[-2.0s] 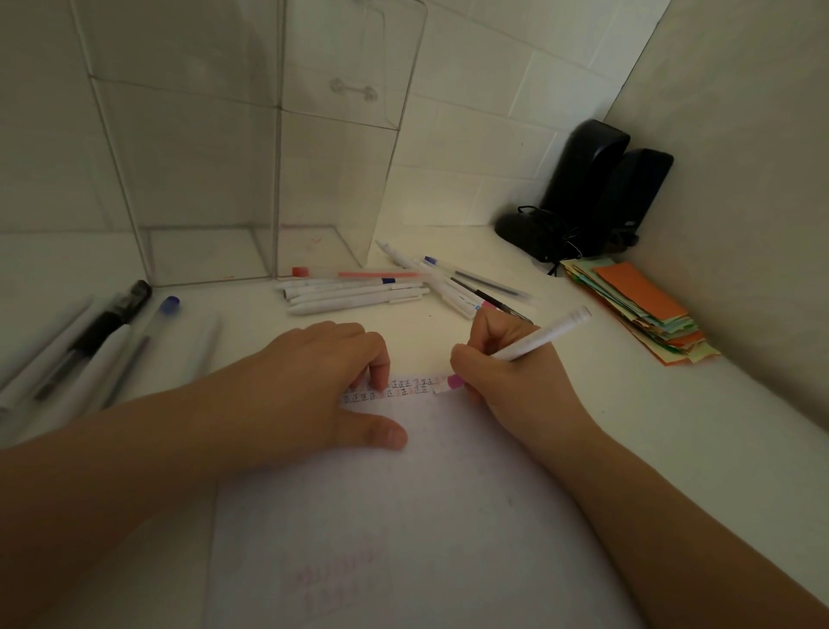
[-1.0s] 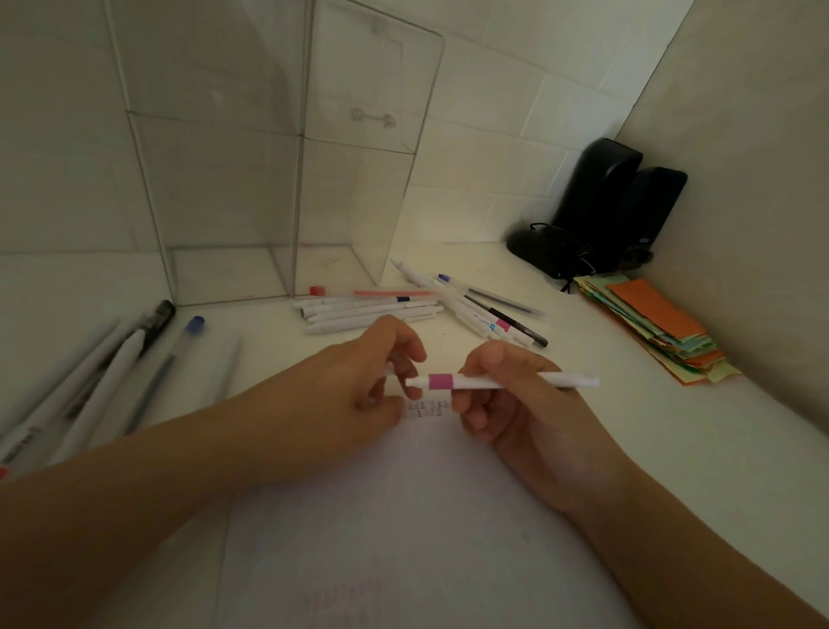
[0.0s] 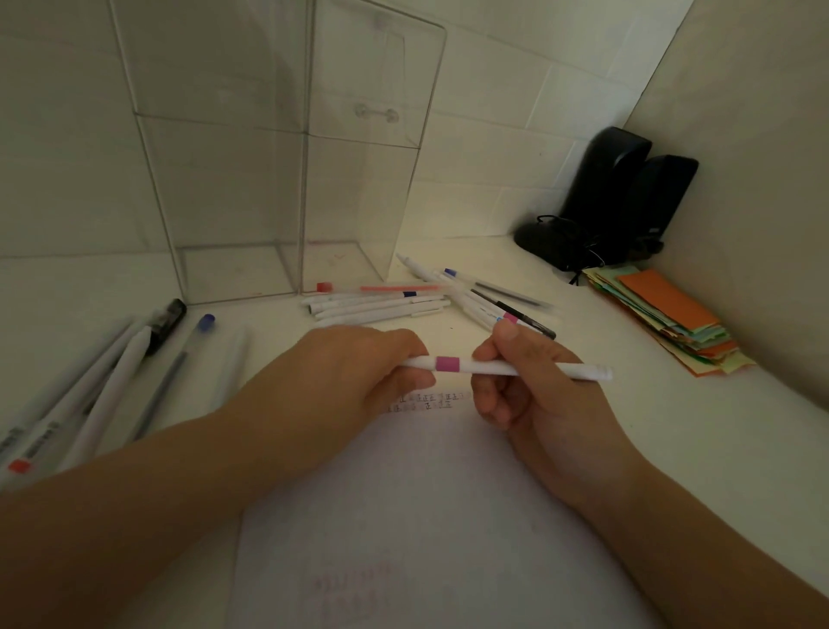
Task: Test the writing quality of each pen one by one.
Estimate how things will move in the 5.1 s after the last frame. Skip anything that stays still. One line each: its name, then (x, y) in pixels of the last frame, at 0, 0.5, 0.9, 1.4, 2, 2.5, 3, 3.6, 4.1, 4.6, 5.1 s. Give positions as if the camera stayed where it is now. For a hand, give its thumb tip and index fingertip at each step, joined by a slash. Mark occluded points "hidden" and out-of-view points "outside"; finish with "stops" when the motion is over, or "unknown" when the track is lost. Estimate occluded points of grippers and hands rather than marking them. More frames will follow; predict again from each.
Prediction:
white marker with pink band: (505, 368) (523, 362) (822, 362) hidden hidden hidden hidden hidden hidden hidden hidden
white click pen with light blue label: (378, 316) (378, 316) (378, 316) (378, 316) (378, 316) (378, 316) (378, 316) (383, 339) (443, 415) (457, 409) (588, 356)
left hand: (442, 367)/(431, 365) (465, 358)/(432, 406) (654, 439)/(630, 367) unknown
right hand: (490, 326)/(468, 368) (507, 308)/(502, 358) outside unknown

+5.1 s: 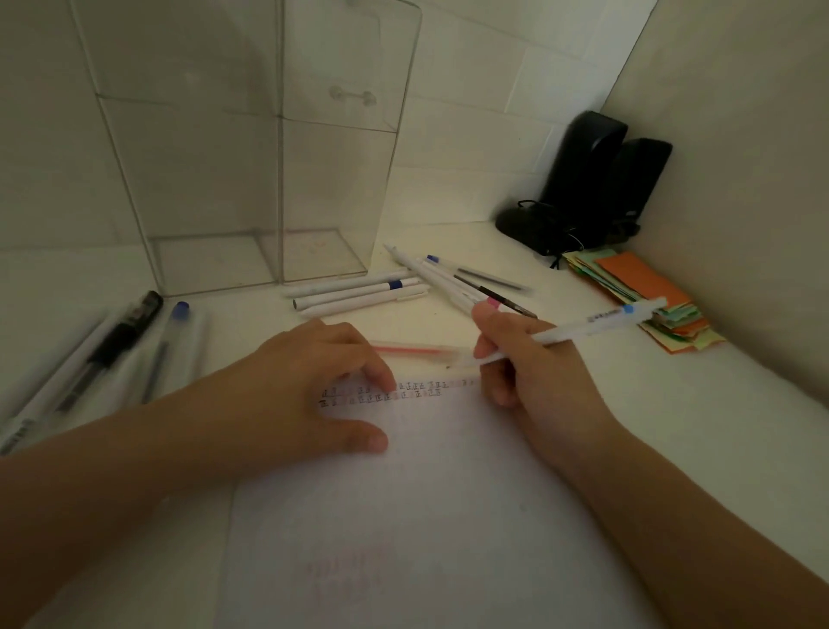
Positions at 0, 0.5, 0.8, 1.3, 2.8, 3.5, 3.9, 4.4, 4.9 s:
white click pen with light blue label: (567, 333) (550, 336) (542, 339) (542, 341) (365, 389) (141, 363) stops
translucent red gel pen: (408, 350) (408, 350) (408, 350) (408, 350) (408, 350) (480, 261) (461, 314) (458, 372) (542, 333)
left hand: (395, 452)/(402, 399) (390, 453)/(405, 390) (392, 452)/(409, 387) (391, 452)/(408, 389) (392, 537)/(394, 432) (203, 451)/(229, 393) (397, 416)/(399, 347) (414, 388)/(400, 384) (396, 429)/(382, 370)
right hand: (475, 306)/(466, 351) (463, 356)/(492, 365) (459, 357)/(484, 368) (457, 359)/(484, 369) (427, 358)/(424, 299) (483, 307)/(468, 309) (429, 352)/(420, 342) (425, 349)/(388, 385) (475, 305)/(463, 349)

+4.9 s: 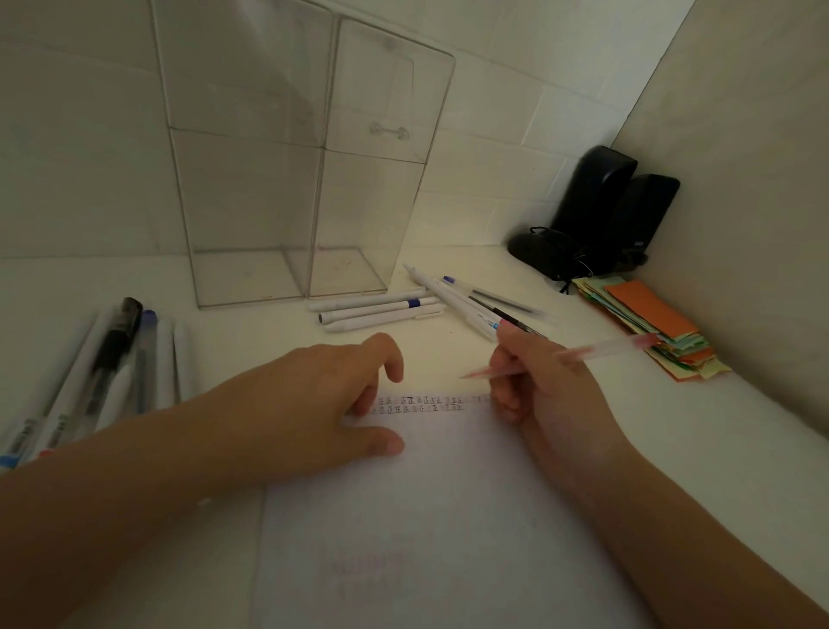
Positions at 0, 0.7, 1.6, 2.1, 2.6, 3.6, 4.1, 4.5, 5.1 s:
translucent red gel pen: (563, 357) (549, 364) (549, 364) (564, 369) (510, 389) (495, 394) (310, 336) (289, 342) (260, 349)
white click pen with orange label: (385, 318) (385, 318) (385, 318) (385, 318) (385, 318) (385, 318) (385, 318) (385, 318) (433, 353)
left hand: (417, 441)/(404, 385) (412, 458)/(393, 407) (415, 463)/(388, 419) (374, 385)/(410, 373) (388, 391)/(422, 372) (449, 408)/(458, 381) (328, 390)/(308, 405) (365, 374)/(361, 386) (390, 473)/(389, 405)
right hand: (493, 327)/(482, 368) (474, 368)/(491, 384) (470, 375)/(491, 389) (464, 366)/(506, 391) (459, 378)/(447, 399) (416, 409)/(444, 398) (482, 352)/(476, 356) (444, 353)/(441, 355) (407, 321)/(406, 318)

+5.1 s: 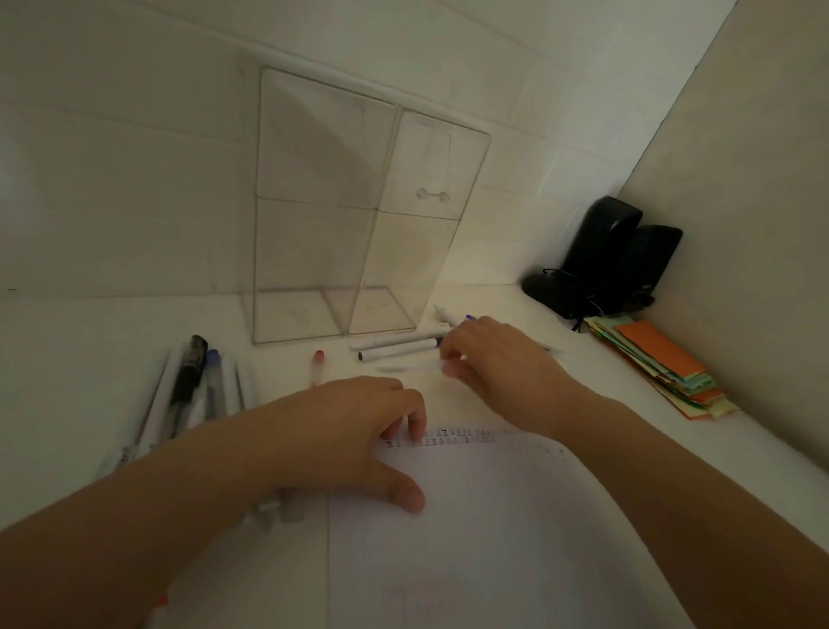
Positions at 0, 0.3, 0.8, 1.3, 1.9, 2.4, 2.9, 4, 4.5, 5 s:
white click pen with orange label: (475, 394) (510, 419) (484, 448) (606, 393) (588, 396) (587, 398) (584, 398) hidden (373, 437) (308, 410)
left hand: (435, 503)/(430, 439) (460, 501)/(452, 421) (477, 558)/(502, 490) (456, 497)/(449, 441) (458, 497)/(458, 442) (466, 492)/(456, 449) (464, 507)/(455, 455) unknown
right hand: (440, 360)/(437, 356) (507, 415)/(478, 384) (475, 449)/(462, 423) (533, 357)/(516, 404) (506, 411)/(532, 419) stops

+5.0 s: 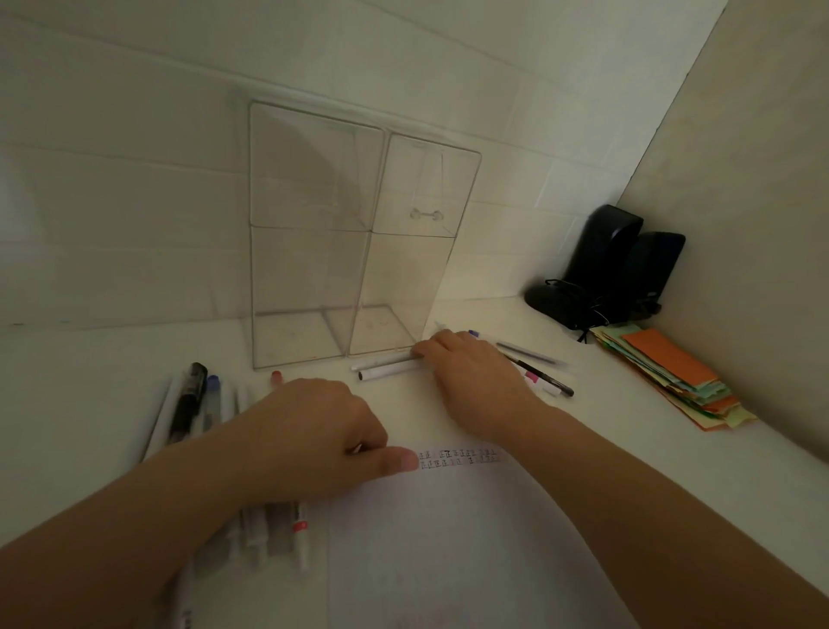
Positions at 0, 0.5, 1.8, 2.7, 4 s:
white marker with dark blue band: (402, 367) (449, 353) (532, 476) (586, 433) (577, 429)
left hand: (422, 472)/(330, 452) (443, 457)/(425, 457) (485, 498)/(457, 477) (466, 525)/(445, 491) (463, 527)/(436, 497)
right hand: (440, 360)/(410, 336) (457, 373)/(446, 360) (495, 465)/(461, 472) (504, 426)/(530, 444) (506, 428)/(530, 447)

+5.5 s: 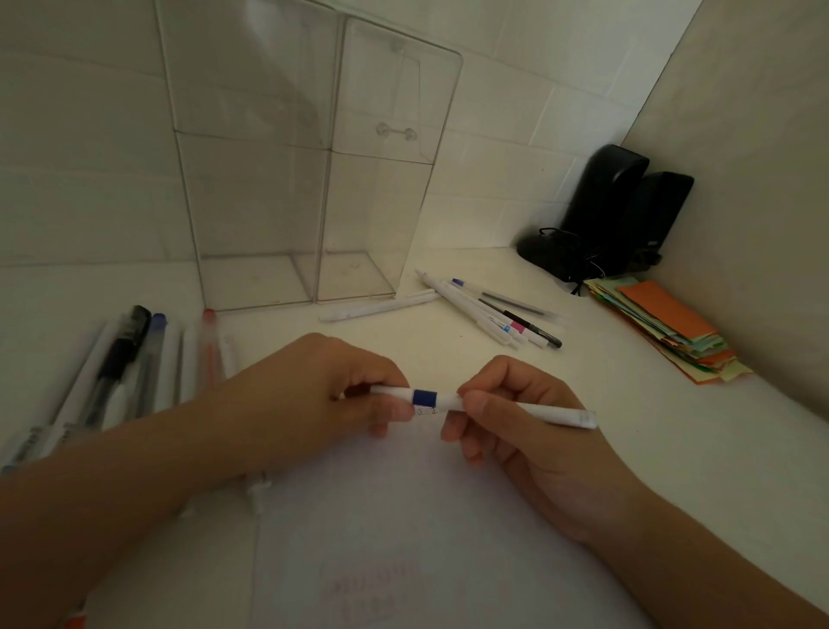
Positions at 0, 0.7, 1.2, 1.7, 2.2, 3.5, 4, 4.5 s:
white marker with dark blue band: (482, 406) (669, 335) hidden hidden hidden hidden hidden hidden
white click pen with dark label: (381, 307) (381, 307) (381, 307) (381, 307) (381, 307) (452, 308) (479, 416) (551, 329)
left hand: (421, 408)/(404, 419) (477, 396)/(489, 336) unknown
right hand: (467, 409)/(460, 411) (650, 334)/(656, 335) unknown

